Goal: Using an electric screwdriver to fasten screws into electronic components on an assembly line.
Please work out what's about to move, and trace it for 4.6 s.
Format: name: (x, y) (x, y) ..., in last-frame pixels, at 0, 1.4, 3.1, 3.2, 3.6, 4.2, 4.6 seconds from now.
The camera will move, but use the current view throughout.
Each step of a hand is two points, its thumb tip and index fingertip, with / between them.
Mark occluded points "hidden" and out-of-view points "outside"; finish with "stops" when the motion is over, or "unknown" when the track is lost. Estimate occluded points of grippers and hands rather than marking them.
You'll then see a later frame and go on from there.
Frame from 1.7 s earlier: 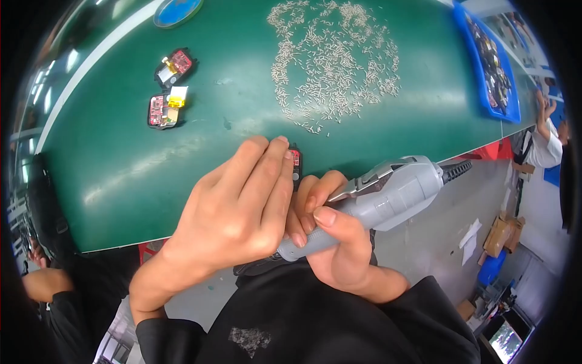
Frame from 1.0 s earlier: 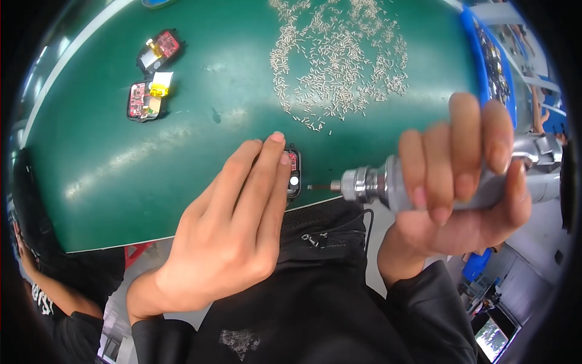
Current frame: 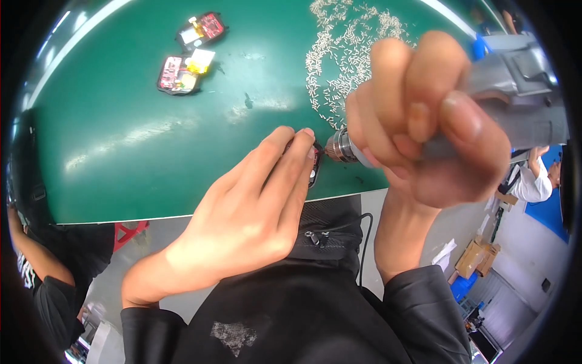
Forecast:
gray electric screwdriver: (450, 114) (458, 160) (453, 164) (453, 164) (449, 178) (449, 199) (443, 185)
black casing with red circuit board: (310, 165) (51, 137) stops
tiny silver screw: hidden hidden hidden hidden (298, 182) (311, 203) (341, 193)
left hand: (279, 186)/(291, 155) (290, 63)/(307, 51) (284, 75)/(280, 79) (285, 87)/(281, 90) (288, 172)/(286, 175) (306, 195)/(311, 199) (318, 191)/(313, 190)
right hand: (489, 118)/(439, 129) (463, 153)/(458, 152) unknown

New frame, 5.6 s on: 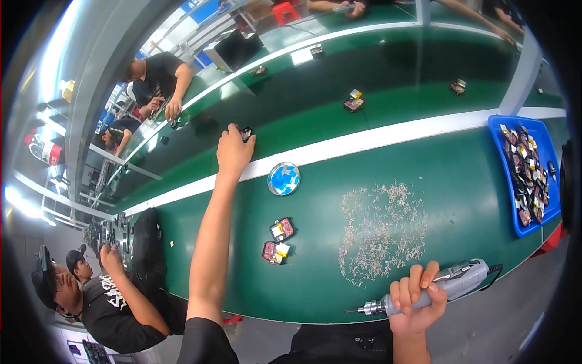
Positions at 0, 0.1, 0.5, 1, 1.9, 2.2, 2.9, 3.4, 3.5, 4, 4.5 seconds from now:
gray electric screwdriver: (427, 290) (427, 293) (425, 297) (395, 319) (382, 329) (384, 328) (399, 300) (391, 299) (387, 298) (358, 304) (433, 295)
black casing with red circuit board: (246, 134) (243, 137) (305, 254) (330, 297) (345, 303) (344, 305) (345, 305) (343, 305) (344, 306) (344, 306) (204, 264)
tiny silver screw: (346, 311) (347, 315) (335, 324) (321, 334) hidden hidden (346, 300) (342, 300) (340, 300) hidden hidden
left hand: (250, 136)/(239, 129) (246, 138)/(239, 129) (295, 263)/(300, 238) (325, 305)/(332, 287) (331, 315)/(337, 298) (332, 312)/(335, 298) (329, 313)/(339, 299) (329, 312)/(339, 299) (328, 313)/(338, 299) (330, 318)/(335, 301) (222, 276)/(217, 259)
right hand: (434, 283)/(427, 285) (434, 285)/(427, 287) (437, 288)/(427, 289) (405, 311)/(397, 310) (357, 329)/(356, 323) (380, 331)/(375, 326) (425, 291)/(417, 290) (410, 295)/(406, 293) (404, 289)/(400, 292) (357, 303)/(364, 302) (440, 291)/(431, 292)

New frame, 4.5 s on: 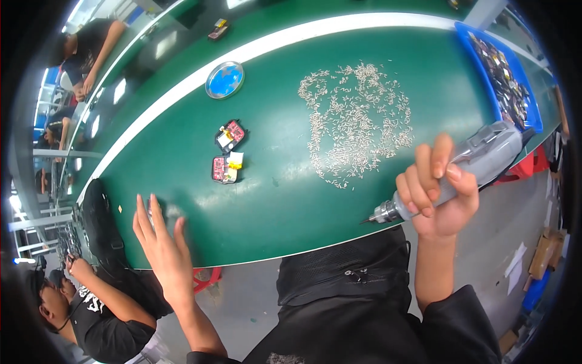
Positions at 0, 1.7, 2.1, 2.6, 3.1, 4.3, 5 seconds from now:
gray electric screwdriver: (449, 177) (438, 222) (437, 223) (443, 189) (432, 191) (408, 228) (387, 241)
black casing with red circuit board: (155, 213) (129, 200) stops
black casing with red circuit board: (218, 30) (218, 30) (218, 30) (218, 30) (176, 60) (311, 201) (325, 209)
tiny silver screw: hidden (329, 250) (343, 243) (344, 222) (340, 230) (312, 276) (324, 241)
left hand: (174, 219)/(162, 197) (325, 249)/(338, 253) (339, 239)/(337, 243) (224, 175)/(233, 176) (185, 60)/(168, 62) (296, 214)/(306, 188) (308, 235)/(314, 207)
right hand: (456, 169)/(444, 173) (494, 204)/(481, 191) (484, 211)/(472, 200) (472, 167)/(462, 171) (440, 176)/(432, 184) (411, 222)/(401, 226) (360, 243)/(357, 237)

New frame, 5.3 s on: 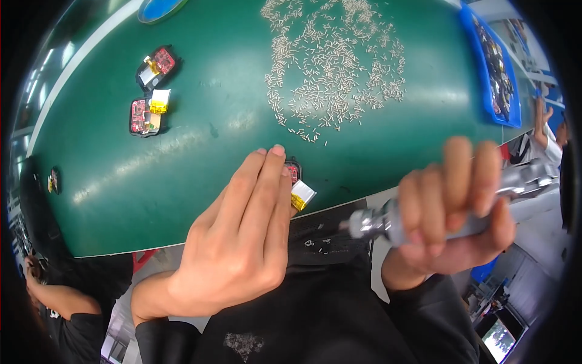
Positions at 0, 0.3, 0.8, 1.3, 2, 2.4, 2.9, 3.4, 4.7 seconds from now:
gray electric screwdriver: (455, 207) (437, 164) (412, 152) (448, 143) (441, 157) (449, 157) (450, 157) (453, 157) (439, 166)
black casing with red circuit board: (293, 180) (290, 182) (295, 183) (298, 178) (56, 166) stops
tiny silver screw: (292, 200) (299, 176) hidden hidden hidden hidden hidden hidden hidden
left hand: (263, 211)/(270, 176) (253, 215)/(267, 176) (260, 205)/(270, 175) (262, 222)/(271, 173) (214, 111)/(227, 79) (237, 86)/(250, 73) (242, 83)/(255, 69) (243, 83)/(258, 67) (233, 184)/(242, 180)
right hand: (509, 206)/(482, 204) (521, 145)/(491, 139) (498, 120)/(466, 131) (445, 168)/(391, 168) (455, 142)/(445, 144) (456, 153)/(445, 154) (457, 152)/(445, 156) (456, 151)/(446, 156) (468, 144)/(462, 146)

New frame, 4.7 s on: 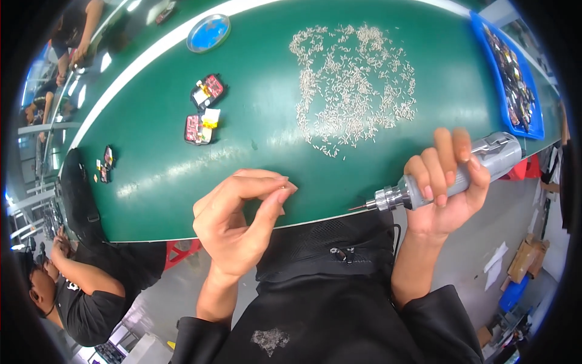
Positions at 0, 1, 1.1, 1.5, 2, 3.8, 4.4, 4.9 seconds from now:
gray electric screwdriver: (447, 177) (440, 213) (441, 213) (448, 181) (430, 175) (396, 219) (422, 174) (409, 171)
black casing with red circuit board: (165, 13) (165, 13) (165, 13) (165, 13) (165, 13) (303, 185) (289, 178) (272, 177)
tiny silver screw: (286, 187) (315, 223) (319, 223) (317, 200) (322, 207) hidden (318, 186) hidden
left hand: (270, 184)/(277, 182) (308, 216)/(314, 228) (313, 213)/(316, 222) (266, 187)/(287, 170) (140, 46)/(130, 44) (293, 213)/(296, 187) (293, 215)/(303, 188) (290, 214)/(302, 189)
right hand: (476, 156)/(467, 157) (502, 208)/(491, 189) (501, 213)/(488, 196) (498, 161)/(485, 154) (446, 160)/(435, 164) (383, 221)/(371, 223) (494, 145)/(464, 148) (477, 149)/(445, 152)

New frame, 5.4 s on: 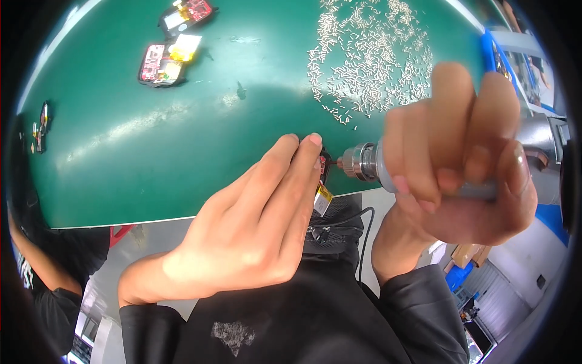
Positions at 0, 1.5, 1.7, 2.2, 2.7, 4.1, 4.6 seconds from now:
gray electric screwdriver: (459, 159) (470, 163) (463, 173) (432, 207) (518, 225) (485, 232) (479, 194)
tiny silver screw: hidden hidden hidden hidden hidden (343, 228) (363, 200)
left hand: (281, 186)/(303, 162) outside outside (374, 103)/(373, 93) (377, 106)/(377, 99) (344, 225)/(340, 228) (348, 205)/(334, 153)
right hand: (526, 167)/(488, 168) (471, 157)/(460, 160) unknown

